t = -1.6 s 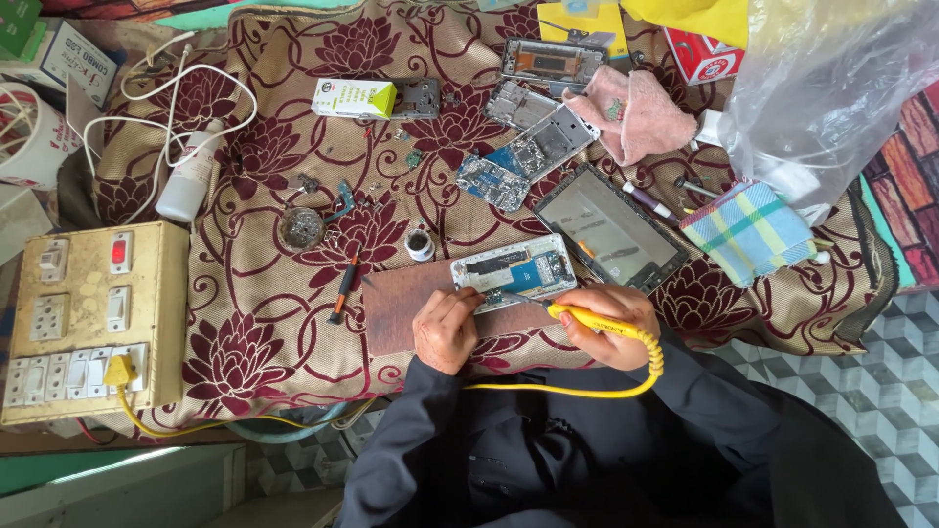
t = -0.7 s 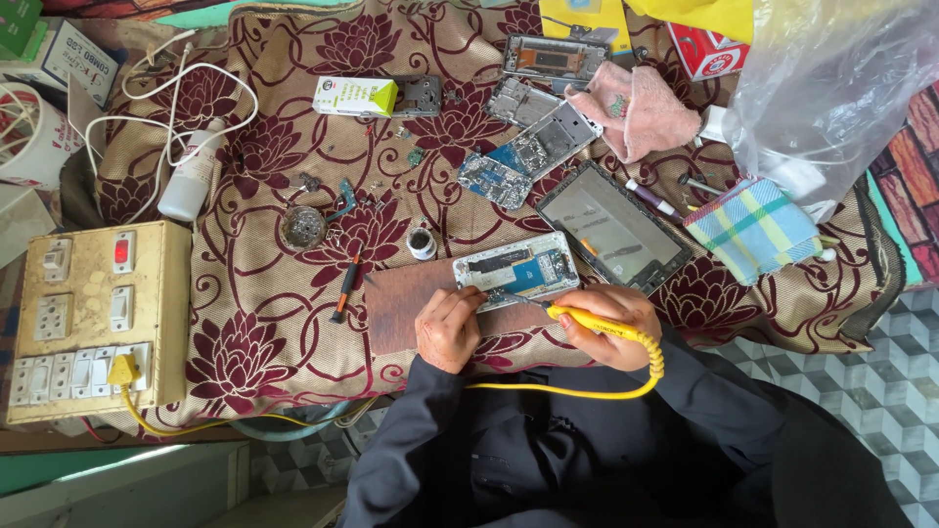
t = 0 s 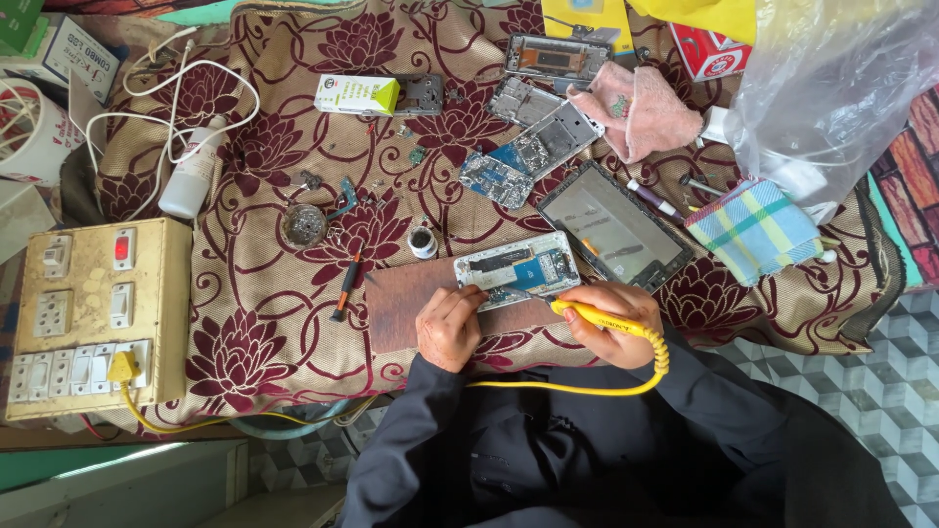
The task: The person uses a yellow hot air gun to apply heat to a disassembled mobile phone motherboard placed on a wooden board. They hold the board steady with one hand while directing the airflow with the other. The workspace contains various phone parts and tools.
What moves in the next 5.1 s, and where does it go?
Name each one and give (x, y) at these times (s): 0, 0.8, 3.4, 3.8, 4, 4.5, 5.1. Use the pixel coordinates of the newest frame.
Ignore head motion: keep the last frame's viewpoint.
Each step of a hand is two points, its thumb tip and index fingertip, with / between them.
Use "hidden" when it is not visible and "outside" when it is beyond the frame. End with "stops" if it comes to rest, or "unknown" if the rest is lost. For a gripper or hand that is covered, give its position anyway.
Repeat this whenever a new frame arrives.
yellow soldering iron: (593, 314) (607, 273) (599, 305) (601, 299) (601, 296) (605, 282) (604, 289)
right hand: (565, 311)/(565, 296) (590, 270)/(584, 264) (578, 309)/(573, 289) (581, 300)/(577, 284) (583, 297)/(579, 282) (586, 282)/(580, 272) (587, 290)/(582, 276)

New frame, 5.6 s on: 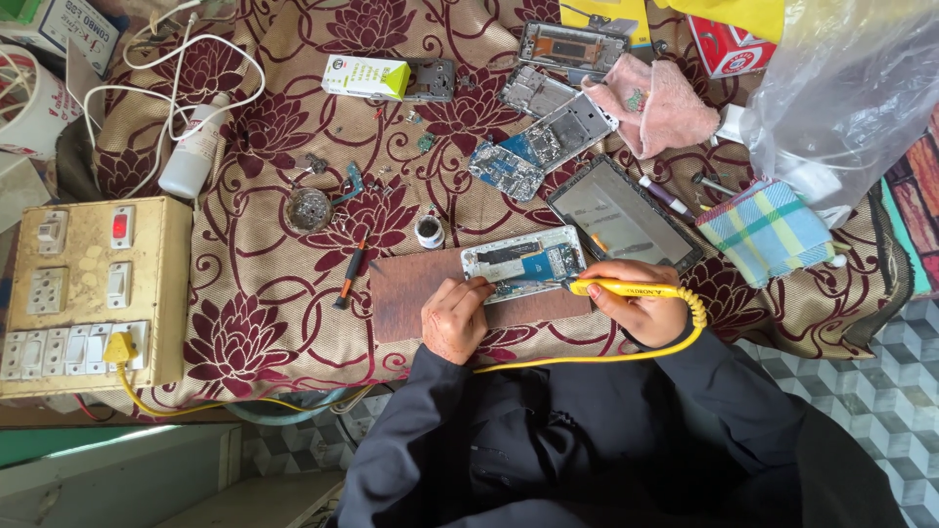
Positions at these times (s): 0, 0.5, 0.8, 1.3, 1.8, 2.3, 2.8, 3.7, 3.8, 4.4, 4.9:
yellow soldering iron: (612, 287) (611, 287) (614, 291) (615, 290) (615, 293) (614, 293) (615, 292) (618, 302) (618, 302) (612, 313) (610, 312)
right hand: (592, 288)/(588, 273) (593, 286)/(588, 272) (595, 291)/(589, 276) (597, 291)/(593, 277) (594, 293)/(590, 277) (596, 294)/(590, 278) (596, 291)/(591, 277) (598, 304)/(590, 287) (597, 304)/(590, 288) (591, 314)/(586, 295) (589, 317)/(583, 296)

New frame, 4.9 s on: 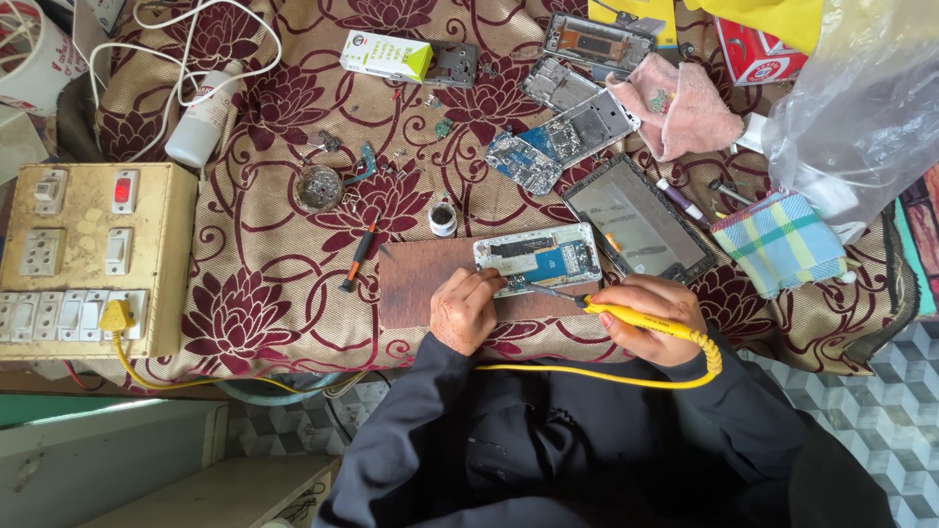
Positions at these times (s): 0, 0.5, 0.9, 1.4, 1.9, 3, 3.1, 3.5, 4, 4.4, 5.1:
yellow soldering iron: (625, 314) (624, 314) (629, 311) (632, 308) (635, 303) (638, 296) (642, 293) (634, 296) stops
left hand: (485, 292)/(500, 281) (485, 292)/(500, 281) (485, 292)/(500, 281) (485, 292)/(500, 281) (486, 291)/(501, 280) (485, 292)/(501, 282) (485, 292)/(501, 281) (485, 292)/(501, 281) (493, 284)/(497, 276) (488, 278)/(485, 268) (485, 274)/(480, 265)
right hand: (604, 318)/(599, 295) (601, 316)/(596, 295) (605, 311)/(601, 291) (609, 306)/(606, 287) (614, 298)/(611, 284) (619, 290)/(615, 278) (623, 287)/(618, 276) (616, 291)/(611, 279) (615, 292)/(610, 279) stops

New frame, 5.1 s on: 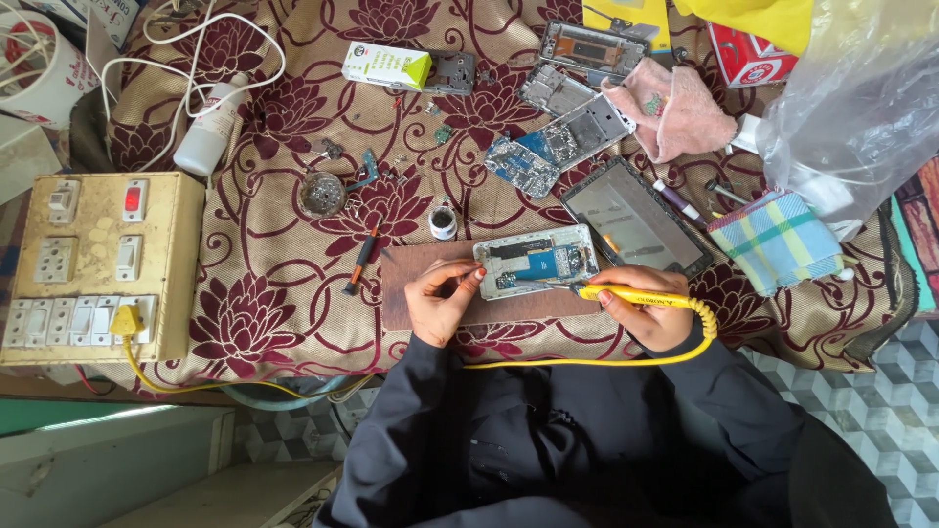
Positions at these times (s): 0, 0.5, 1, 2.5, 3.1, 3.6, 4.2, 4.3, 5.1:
yellow soldering iron: (621, 295) (628, 299) (625, 299) (614, 317) (611, 321) (610, 321) (619, 317) (619, 316) (609, 319)
left hand: (481, 276)/(476, 267) (479, 277)/(474, 267) (483, 276)/(480, 268) (476, 282)/(479, 272) (460, 293)/(471, 277) (465, 287)/(471, 276) (473, 290)/(476, 278) stops
right hand: (602, 292)/(597, 276) (607, 294)/(603, 281) (606, 294)/(603, 279) (588, 313)/(590, 296) (583, 315)/(586, 295) (581, 322)/(586, 299) (591, 315)/(596, 294) (590, 314)/(594, 293) (578, 317)/(583, 293)

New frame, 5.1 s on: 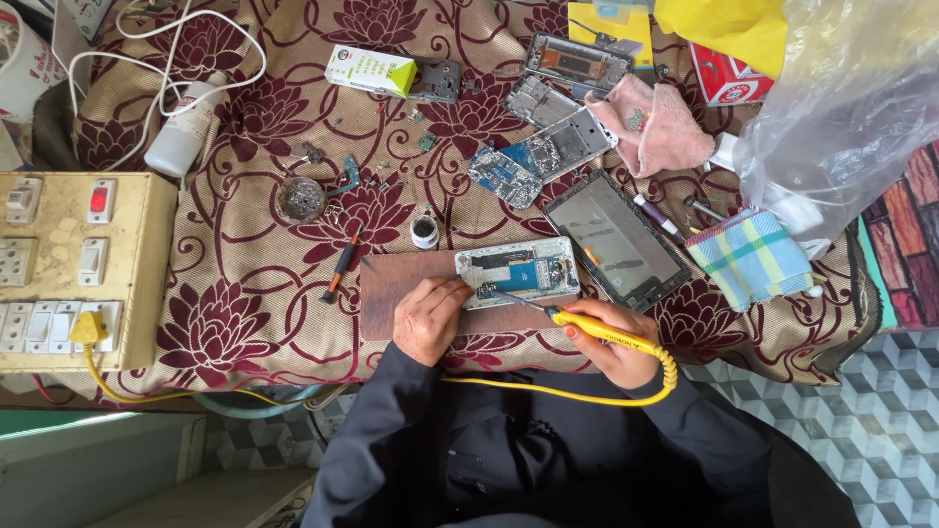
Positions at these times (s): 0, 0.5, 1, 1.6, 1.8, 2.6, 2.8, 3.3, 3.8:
yellow soldering iron: (593, 327) (592, 326) (590, 322) (591, 323) (592, 321) (599, 309) (602, 309) (596, 321) (591, 333)
right hand: (562, 325)/(567, 301) (565, 325)/(570, 302) (562, 322)/(567, 296) (560, 322)/(566, 296) (563, 320)/(568, 294) (574, 308)/(573, 287) (579, 310)/(577, 290) (568, 316)/(569, 295) (559, 325)/(565, 302)

